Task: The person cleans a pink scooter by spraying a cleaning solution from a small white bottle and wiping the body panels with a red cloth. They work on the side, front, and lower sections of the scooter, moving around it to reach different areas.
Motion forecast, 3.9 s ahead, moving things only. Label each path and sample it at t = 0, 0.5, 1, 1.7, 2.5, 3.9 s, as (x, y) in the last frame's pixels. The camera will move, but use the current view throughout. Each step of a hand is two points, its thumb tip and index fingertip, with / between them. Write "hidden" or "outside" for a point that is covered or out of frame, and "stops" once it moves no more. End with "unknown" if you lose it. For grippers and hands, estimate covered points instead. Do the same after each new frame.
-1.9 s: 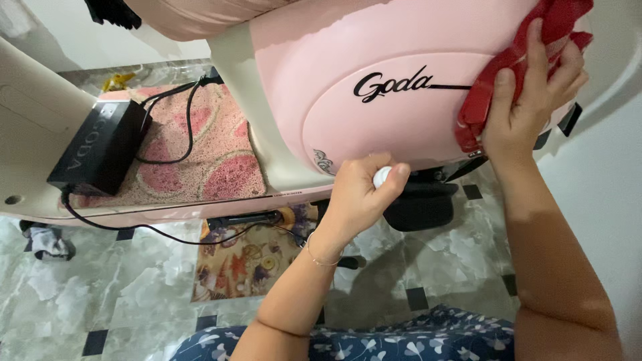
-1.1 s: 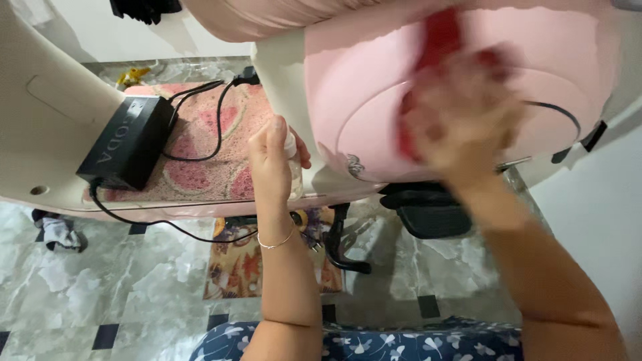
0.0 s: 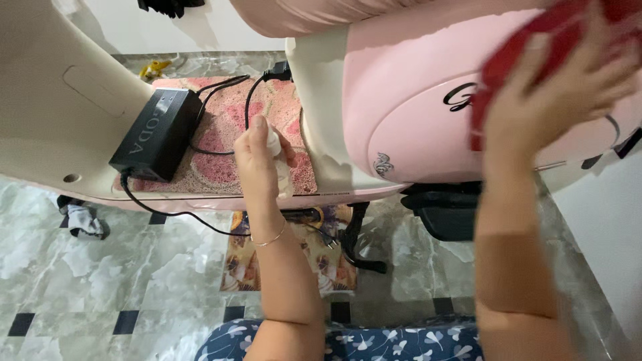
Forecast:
red cloth: (542, 55) (350, 93) (433, 66) (618, 74) (608, 69) (448, 82)
small white spray bottle: (277, 155) (261, 162) (293, 160) (350, 169) (375, 174) (301, 167)
left hand: (256, 118)/(281, 144) (226, 118)/(262, 144) (274, 111)/(299, 141) (353, 126)/(361, 155) (379, 132)/(382, 158) (292, 120)/(296, 98)
right hand: (524, 61)/(584, 17) (344, 123)/(326, 96) (371, 114)/(415, 64) (593, 76)/outside (598, 67)/outside (411, 115)/(424, 92)

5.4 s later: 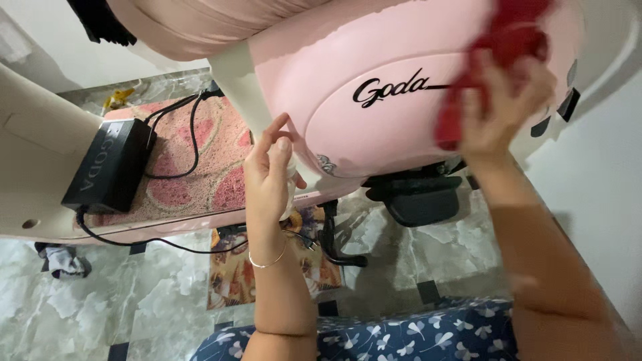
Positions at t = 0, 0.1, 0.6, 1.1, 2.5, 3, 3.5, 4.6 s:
red cloth: (497, 68) (538, 73) (459, 61) (574, 81) (530, 50) (495, 51) (323, 130) (291, 149)
small white spray bottle: (289, 189) (290, 187) (313, 185) (330, 184) (338, 184) (289, 198) (241, 223) (187, 214)
left hand: (285, 137)/(287, 116) (286, 137)/(290, 117) (311, 139)/(301, 109) (329, 140)/(295, 97) (337, 147)/(292, 104) (283, 163)/(268, 125) (220, 178)/(232, 154) (147, 167)/(173, 143)
right hand: (466, 92)/(484, 57) (518, 91)/(536, 60) (405, 109)/(428, 62) (589, 62)/(597, 46) (488, 97)/(519, 51) (436, 94)/(479, 39) (317, 174)/(313, 157) (278, 175)/(266, 156)

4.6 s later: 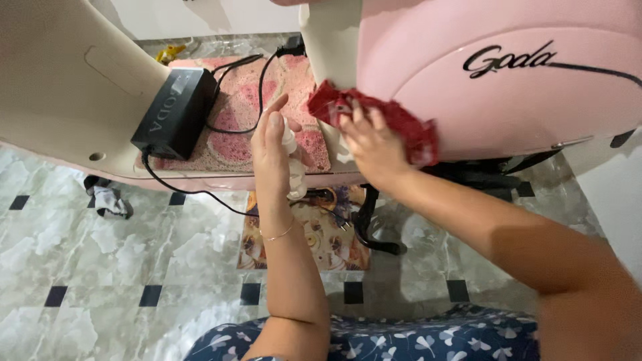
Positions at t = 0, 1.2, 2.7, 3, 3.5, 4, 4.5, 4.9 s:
red cloth: (376, 118) (377, 118) (455, 53) (542, 47) (492, 60) (370, 112) (440, 173) (593, 74)
small white spray bottle: (294, 162) (291, 149) (349, 162) (352, 165) (342, 170) (285, 164) (332, 169) (357, 167)
left hand: (274, 112)/(286, 95) (273, 102)/(286, 87) (356, 133)/(344, 95) (364, 140)/(344, 98) (353, 141)/(342, 103) (282, 127)/(283, 98) (341, 136)/(335, 99) (368, 143)/(349, 101)
right hand: (359, 142)/(350, 123) (355, 129)/(351, 120) (435, 69)/(437, 63) (534, 63)/(557, 23) (473, 82)/(475, 53) (350, 122)/(338, 99) (440, 182)/(427, 172) (568, 86)/(625, 54)

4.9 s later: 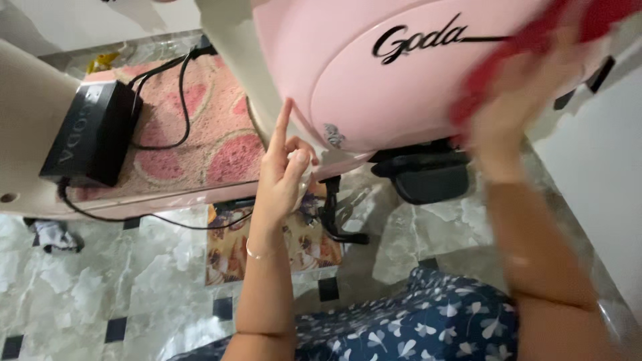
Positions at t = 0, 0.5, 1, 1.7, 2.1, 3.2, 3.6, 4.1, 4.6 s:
red cloth: (532, 50) (588, 61) (587, 49) (398, 127) (552, 61) (352, 89) (560, 52) (343, 91) (562, 44)
small white spray bottle: (302, 175) (345, 177) (448, 151) (343, 165) (324, 164) (319, 173) (317, 180) (313, 179) (310, 183)
left hand: (308, 149)/(285, 104) (363, 162)/(366, 162) (475, 141)/(451, 158) (342, 137)/(349, 158) (323, 141)/(326, 131) (303, 140)/(315, 120) (309, 147)/(320, 119) (304, 139)/(316, 124) (305, 148)/(308, 120)
right hand: (509, 66)/(561, 27) (536, 79)/(595, 52) (556, 66)/(612, 37) (374, 155)/(379, 135) (484, 95)/(547, 53) (327, 133)/(332, 105) (512, 81)/(568, 36) (317, 133)/(312, 110) (575, 34)/(608, 11)

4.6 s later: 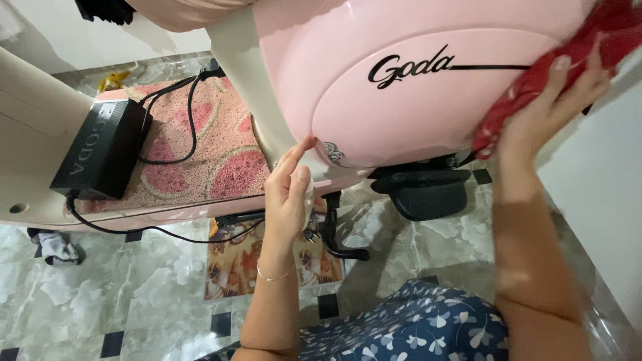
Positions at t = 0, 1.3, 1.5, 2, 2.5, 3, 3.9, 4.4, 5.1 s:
red cloth: (552, 72) (341, 144) (347, 143) (496, 43) (368, 79) (579, 81) (585, 103) (600, 82) (607, 80)
small white spray bottle: (308, 199) (268, 191) (265, 194) (305, 199) (294, 195) (318, 199) (342, 195) (354, 182) (359, 180)
left hand: (304, 165)/(308, 139) (250, 154)/(263, 134) (243, 150)/(258, 133) (304, 162)/(304, 141) (287, 147)/(291, 129) (316, 161)/(301, 126) (334, 159)/(301, 125) (344, 150)/(306, 120) (350, 150)/(310, 122)
right hand: (563, 64)/(593, 43) (317, 167)/(311, 147) (326, 163)/(324, 155) (472, 48)/outside (351, 123)/(356, 96) (605, 56)/(616, 43) (612, 83)/(626, 69) (562, 99)/(596, 73) (575, 99)/(594, 80)

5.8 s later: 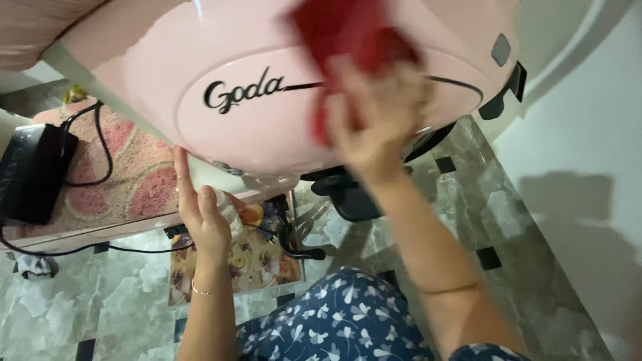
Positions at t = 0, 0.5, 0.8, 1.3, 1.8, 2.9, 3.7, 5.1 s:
red cloth: (353, 55) (444, 84) (309, 127) (240, 168) (279, 196) (252, 133) (346, 173) (443, 125)
small white spray bottle: (227, 211) (185, 222) (175, 239) (128, 264) (92, 278) (127, 247) (172, 241) (285, 213)
left hand: (204, 182)/(179, 146) (144, 179)/(174, 157) (144, 191)/(175, 169) (88, 220)/(138, 196) (54, 240)/(110, 216) (96, 203)/(149, 185) (156, 211)/(193, 196) (302, 206)/(300, 226)
right hand: (337, 99)/(340, 68) (434, 86)/(453, 57) (269, 144)/(266, 107) (241, 186)/(236, 186) (263, 204)/(261, 195) (240, 160)/(244, 151) (315, 177)/(341, 160) (411, 139)/(447, 117)

